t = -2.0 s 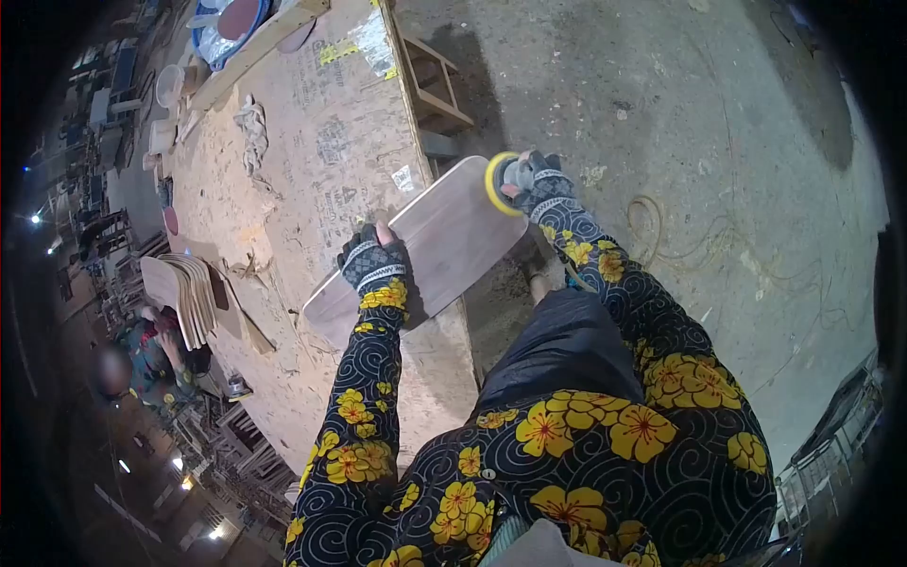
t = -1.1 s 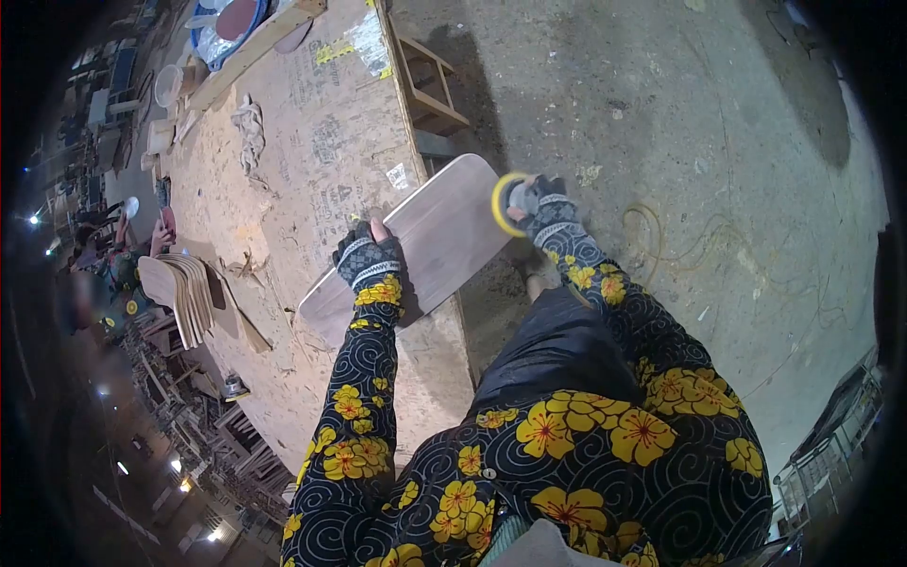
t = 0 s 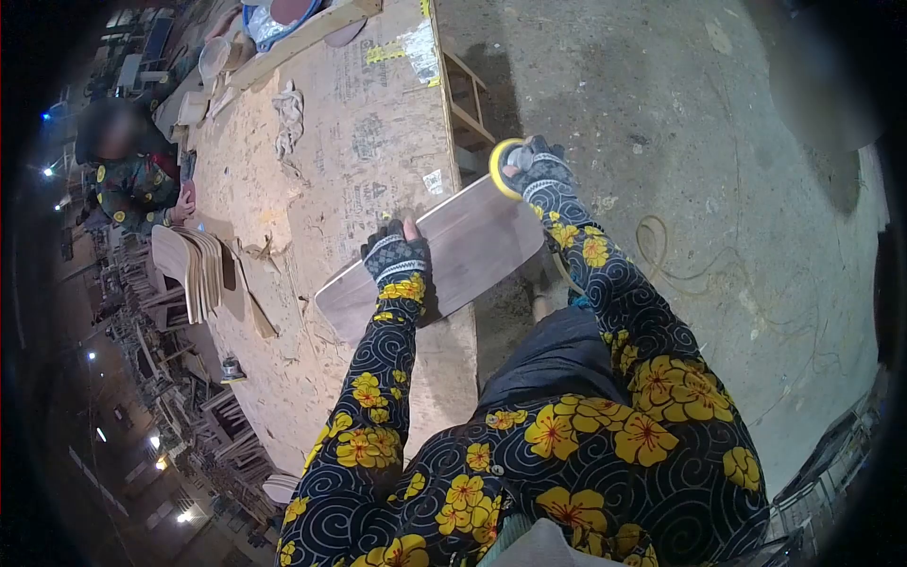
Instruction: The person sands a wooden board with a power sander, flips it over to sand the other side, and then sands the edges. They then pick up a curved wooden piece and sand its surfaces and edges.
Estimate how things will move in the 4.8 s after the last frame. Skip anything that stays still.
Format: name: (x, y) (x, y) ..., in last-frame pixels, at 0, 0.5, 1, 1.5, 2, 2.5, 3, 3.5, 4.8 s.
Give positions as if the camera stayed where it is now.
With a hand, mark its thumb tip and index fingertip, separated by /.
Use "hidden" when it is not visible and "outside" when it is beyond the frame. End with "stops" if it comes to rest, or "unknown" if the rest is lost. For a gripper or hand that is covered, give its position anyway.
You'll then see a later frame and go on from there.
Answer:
power sander with yellow pad: (512, 167) (517, 200) (509, 229) (515, 185) (517, 205) (520, 236) (527, 184) (542, 184) (577, 251)
right hand: (503, 174)/(526, 145) (516, 210)/(532, 177) (508, 239)/(521, 207) (507, 192)/(527, 160) (511, 218)/(524, 189) (523, 257)/(529, 226) (522, 197)/(535, 173) (540, 186)/(556, 162) (602, 254)/(603, 252)

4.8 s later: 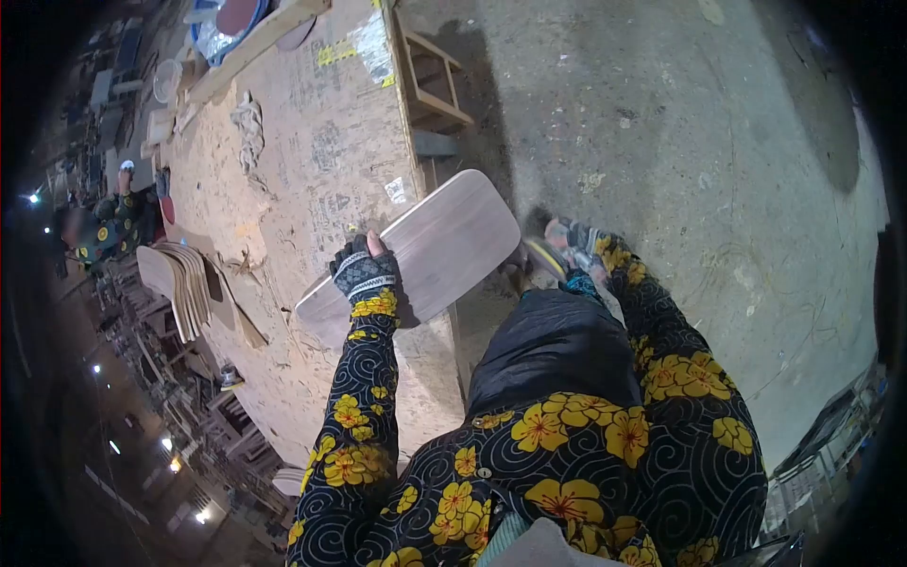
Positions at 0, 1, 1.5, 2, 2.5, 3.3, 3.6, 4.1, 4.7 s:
curved wooden board: (412, 261) (326, 312) (360, 303) (386, 286) (389, 283) (388, 285) (370, 298) (360, 303) (367, 296)
power sander with yellow pad: (553, 252) (613, 269) (451, 301) (480, 261) (469, 243) (479, 192) (472, 224) (488, 265) (500, 260)
left hand: (375, 236)/(367, 241) (259, 360)/(285, 332) (303, 313)/(286, 331) (354, 242)/(351, 260) (358, 239)/(357, 251) (368, 241)/(362, 242) (360, 242)/(362, 245) (360, 245)/(359, 250) (368, 242)/(366, 237)
right hand: (579, 256)/(580, 251) (611, 281)/(633, 245) (459, 316)/(451, 278) (483, 282)/(491, 240) (471, 250)/(482, 213) (459, 217)/(479, 178) (467, 230)/(492, 194) (477, 281)/(488, 244) (486, 286)/(500, 249)

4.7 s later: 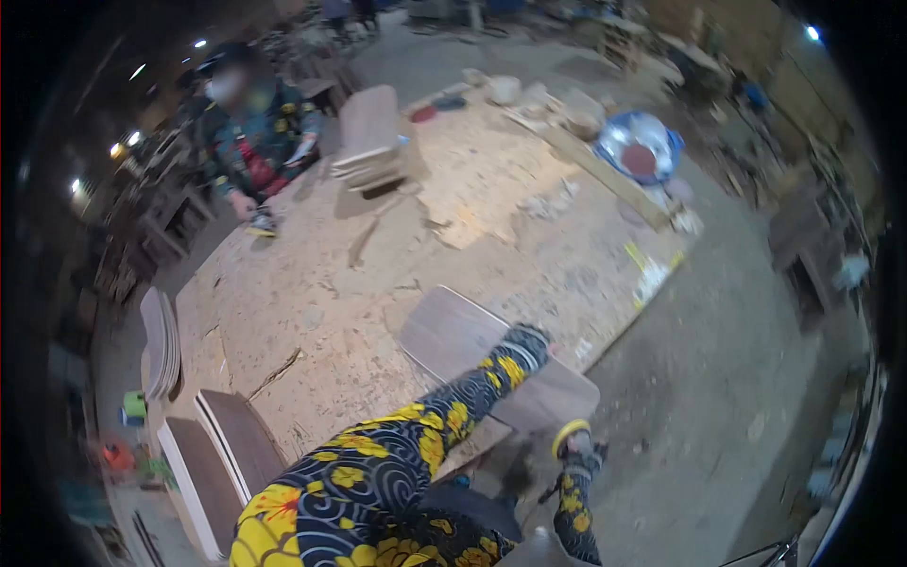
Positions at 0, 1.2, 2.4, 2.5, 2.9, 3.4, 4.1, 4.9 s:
curved wooden board: (496, 366) (525, 382) (538, 385) stops
power sander with yellow pad: (574, 441) (593, 405) (590, 419) (598, 417) (565, 426) (597, 416) (597, 429) (584, 414)
right hand: (550, 445)/(578, 436) (589, 407)/(610, 404) (583, 424)/(606, 420) (593, 421)/(612, 417) (572, 419)/(577, 417) (591, 423)/(610, 418) (590, 424)/(592, 420) (586, 405)/(588, 401)

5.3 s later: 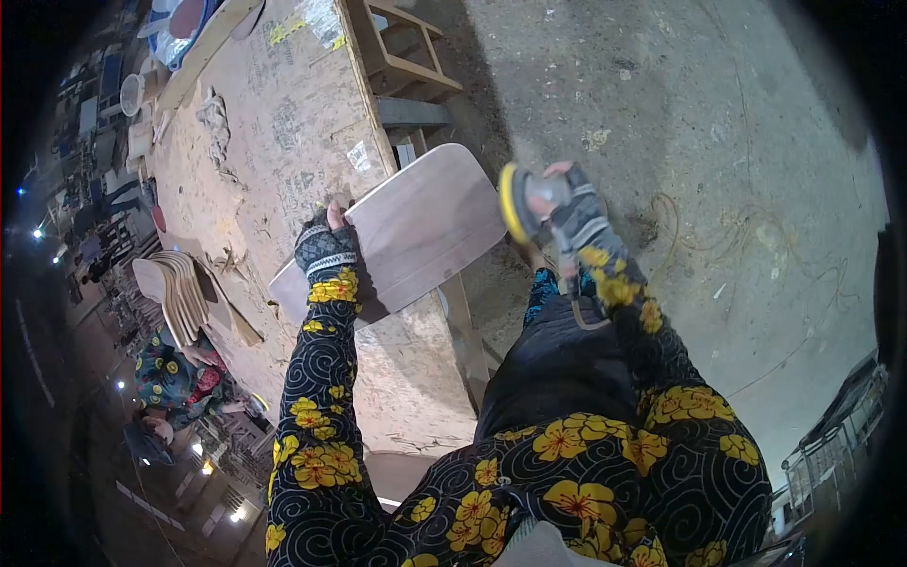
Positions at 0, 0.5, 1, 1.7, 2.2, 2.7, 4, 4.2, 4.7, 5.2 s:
curved wooden board: (393, 238) (395, 239) (402, 236) (403, 235) (400, 238) (399, 238) (382, 243) (384, 241) (387, 239) (374, 246)
power sander with yellow pad: (529, 200) (514, 200) (541, 213) (517, 227) (524, 230) (537, 210) (434, 170) (447, 138) (519, 195) (445, 214)
right hand: (528, 200)/(541, 173) (517, 199)/(531, 177) (536, 206)/(542, 194) (515, 210)/(517, 202) (527, 226)/(537, 216) (536, 198)/(543, 187) (441, 194)/(444, 156) (450, 147)/(459, 118) (514, 187)/(513, 166) (456, 237)/(454, 202)

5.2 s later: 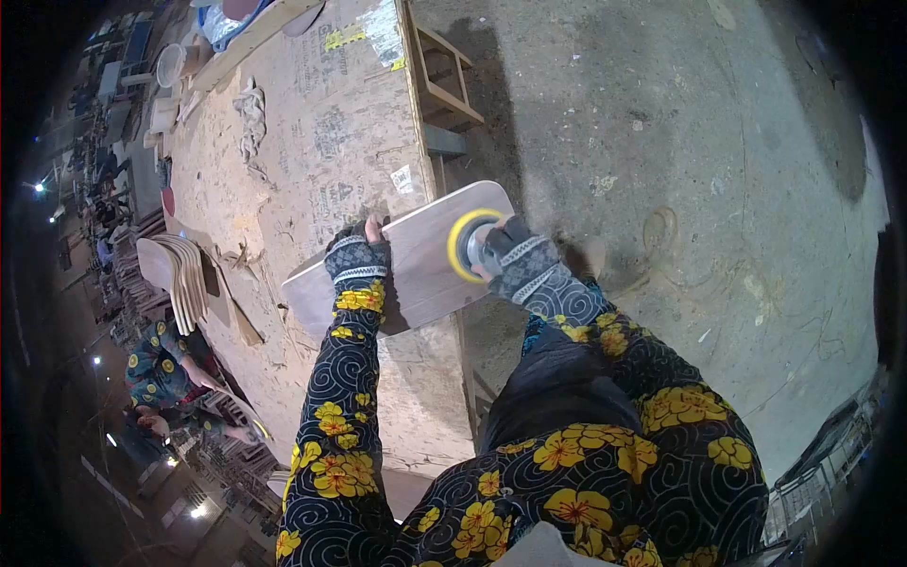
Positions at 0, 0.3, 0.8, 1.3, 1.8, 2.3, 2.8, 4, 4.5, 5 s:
curved wooden board: (405, 265) (403, 266) (403, 268) (404, 267) (407, 264) (407, 261) (415, 262) (305, 233) (306, 215) (313, 226)
power sander with yellow pad: (479, 245) (483, 216) (497, 229) (515, 241) (489, 255) (508, 263) (560, 242) (628, 107) (291, 49) (271, 137)
left hand: (372, 219)/(368, 230) (374, 218)/(370, 230) (372, 219)/(366, 234) (372, 219)/(362, 234) (373, 219)/(365, 231) (371, 218)/(360, 230) (374, 218)/(362, 235) (241, 222)/(259, 228) (274, 245)/(275, 276) (349, 284)/(338, 329)
right hand: (486, 267)/(489, 235) (489, 226)/(499, 185) (495, 244)/(510, 207) (517, 259)/(529, 224) (487, 281)/(493, 239) (505, 281)/(520, 242) (560, 237)/(579, 217) (609, 102)/(619, 77) (290, 49)/(278, 26) (269, 142)/(251, 126)

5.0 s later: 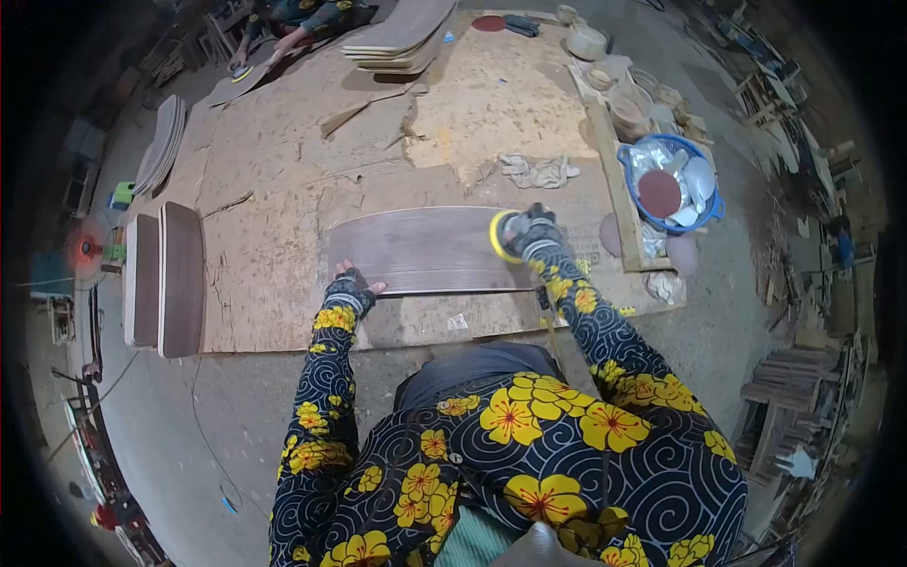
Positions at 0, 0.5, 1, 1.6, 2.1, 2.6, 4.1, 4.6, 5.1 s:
curved wooden board: (431, 249) (419, 251) (402, 254) (406, 250) (411, 247) (414, 245) (425, 243) (447, 266) (440, 268)
power sander with yellow pad: (512, 234) (518, 227) (494, 234) (501, 255) (501, 255) (507, 257) (538, 266) (549, 266) (516, 226)
left hand: (384, 287)/(344, 263) (367, 304)/(357, 279) (355, 302)/(358, 277) (353, 299)/(355, 270) (354, 301)/(350, 264) (361, 305)/(355, 266) (361, 269)/(348, 251) (405, 236)/(387, 232) (387, 243)/(370, 243)
right hand: (507, 237)/(528, 210) (509, 230)/(518, 215) (485, 236)/(502, 215) (491, 261)/(520, 234) (501, 247)/(521, 238) (501, 256)/(530, 232) (532, 264)/(560, 239) (546, 270)/(578, 250) (510, 236)/(526, 207)

